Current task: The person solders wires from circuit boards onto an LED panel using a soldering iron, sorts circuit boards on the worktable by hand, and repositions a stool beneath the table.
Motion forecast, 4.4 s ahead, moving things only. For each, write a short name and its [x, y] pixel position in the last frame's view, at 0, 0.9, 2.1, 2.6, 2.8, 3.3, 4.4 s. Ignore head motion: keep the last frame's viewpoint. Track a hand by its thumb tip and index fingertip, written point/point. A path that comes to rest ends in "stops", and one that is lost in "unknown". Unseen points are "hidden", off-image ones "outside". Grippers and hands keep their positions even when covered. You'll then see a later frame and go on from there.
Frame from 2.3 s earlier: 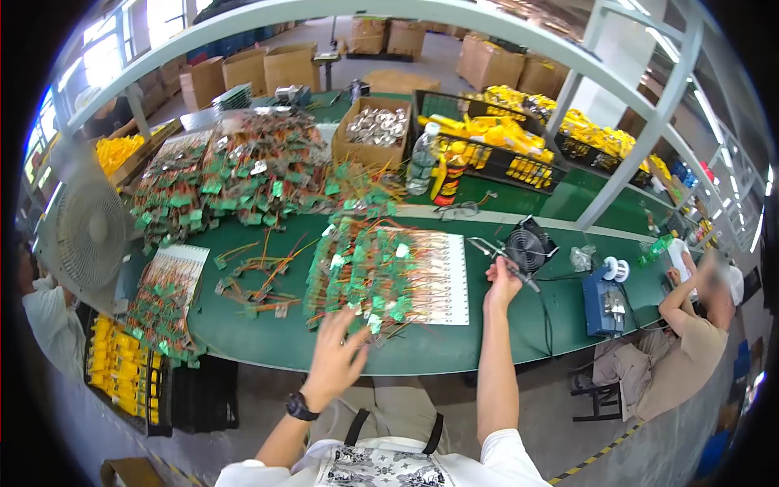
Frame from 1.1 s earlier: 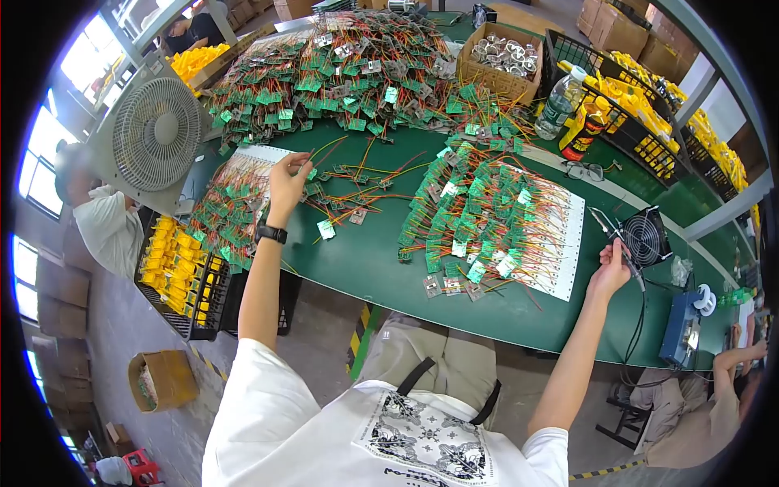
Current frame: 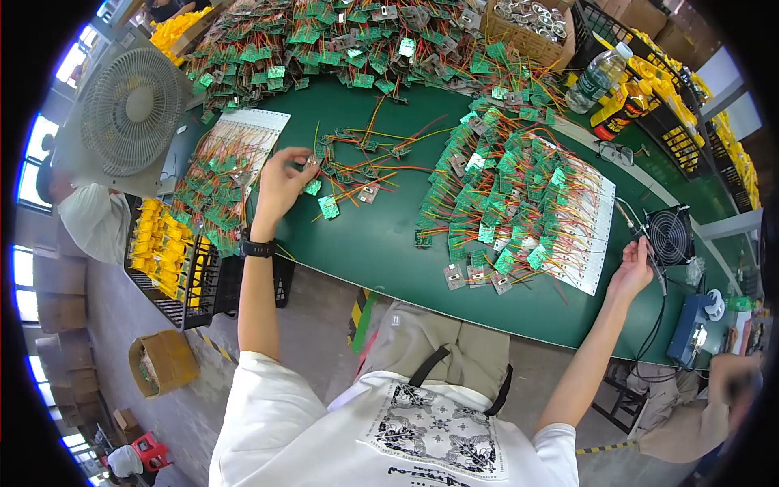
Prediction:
small green circuit board with wires: [398, 152] [437, 130] [432, 140] [304, 159] [314, 153] stops
small green circuit board with wires: [329, 207] [329, 207] [329, 207] [329, 207] [329, 207] [322, 218] [269, 182]
small green circuit board with wires: [313, 186] [337, 141] stops
left hand: [314, 170]/[307, 155] [430, 121]/[428, 117] [417, 133]/[418, 127] [283, 147]/[282, 143] [301, 169]/[296, 154] [327, 218]/[323, 202] [378, 203]/[371, 184]

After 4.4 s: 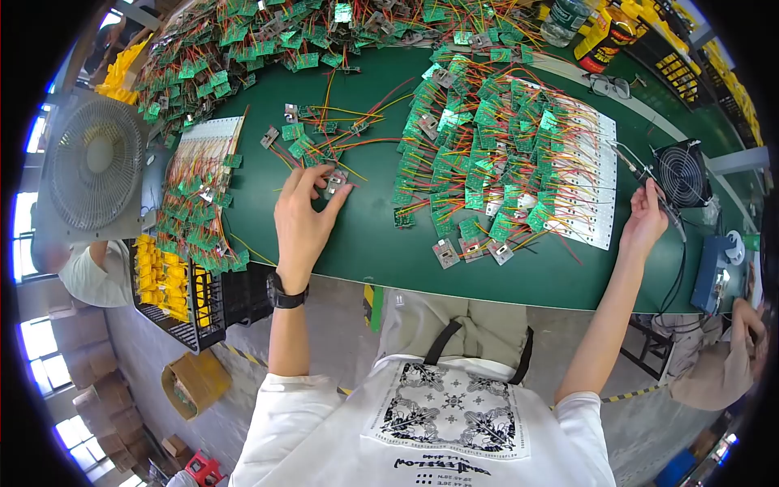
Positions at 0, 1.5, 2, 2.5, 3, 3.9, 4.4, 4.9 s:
small grey circuit board with wires: [336, 181] [230, 174] [241, 180] [250, 186] stops
small grey circuit board with wires: [270, 138] [270, 138] [270, 135] [241, 142] [222, 164] hidden hidden hidden
small green circuit board with wires: [292, 131] [292, 131] [292, 131] [292, 131] [292, 131] [263, 125] [222, 152] hidden
left hand: [343, 190]/[331, 172] [231, 169]/[227, 175] [261, 127]/[246, 141] [240, 146]/[239, 136] [229, 168]/[220, 160] [258, 130]/[254, 121] [221, 161]/[217, 161] [268, 160]/[260, 169]

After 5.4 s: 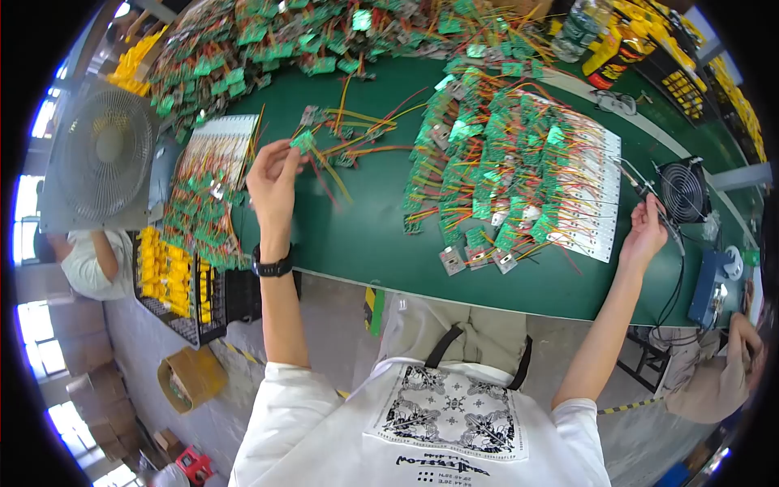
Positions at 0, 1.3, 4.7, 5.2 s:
soldering iron: [650, 195] [657, 222] hidden hidden
small green circuit board with wires: [303, 142] [274, 180] stops
left hand: [296, 150]/[292, 142] [303, 311]/[299, 313] unknown
right hand: [650, 198]/[648, 195] [656, 218]/[651, 218] unknown

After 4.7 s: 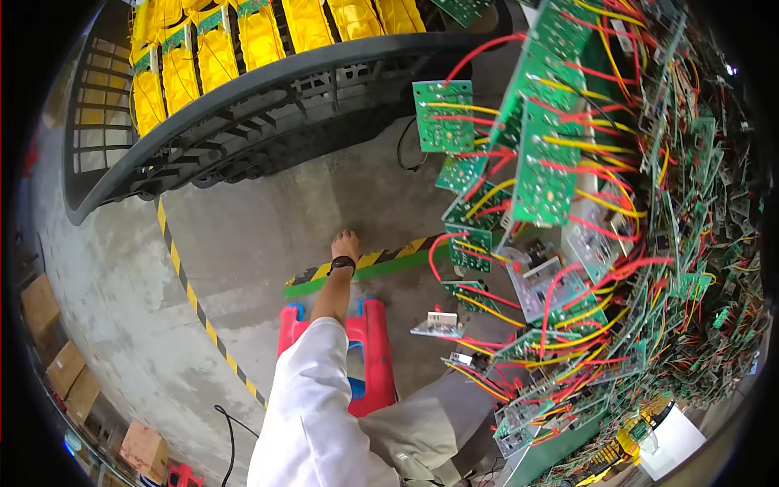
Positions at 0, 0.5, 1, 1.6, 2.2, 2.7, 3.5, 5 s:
loose yellow wire: hidden hidden hidden [352, 323] outside [646, 456] hidden hidden

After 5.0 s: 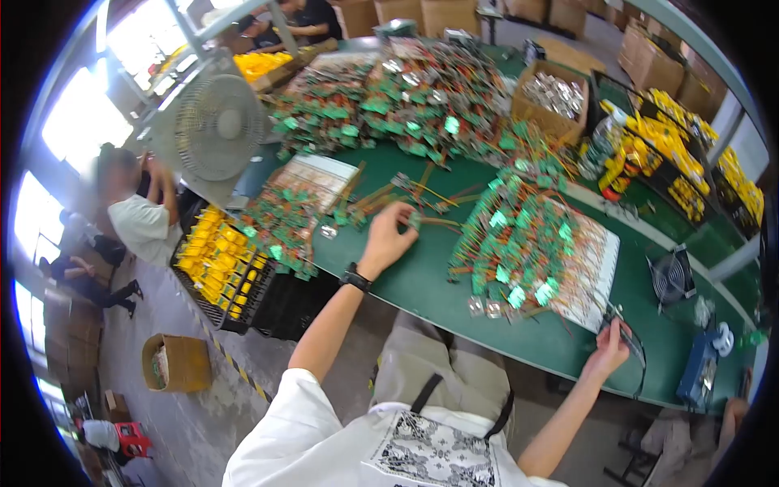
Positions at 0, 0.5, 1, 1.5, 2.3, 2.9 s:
small grey circuit board with wires: [399, 180] [399, 180] [399, 180] [399, 180] [405, 179] [367, 142]
small green circuit board with wires: [411, 220] [379, 249] [368, 202] hidden hidden hidden
left hand: [416, 229]/[414, 211] [389, 249]/[385, 241] [360, 204]/[356, 198] [381, 180]/[379, 172] [408, 187]/[403, 173] [374, 153]/[366, 139]

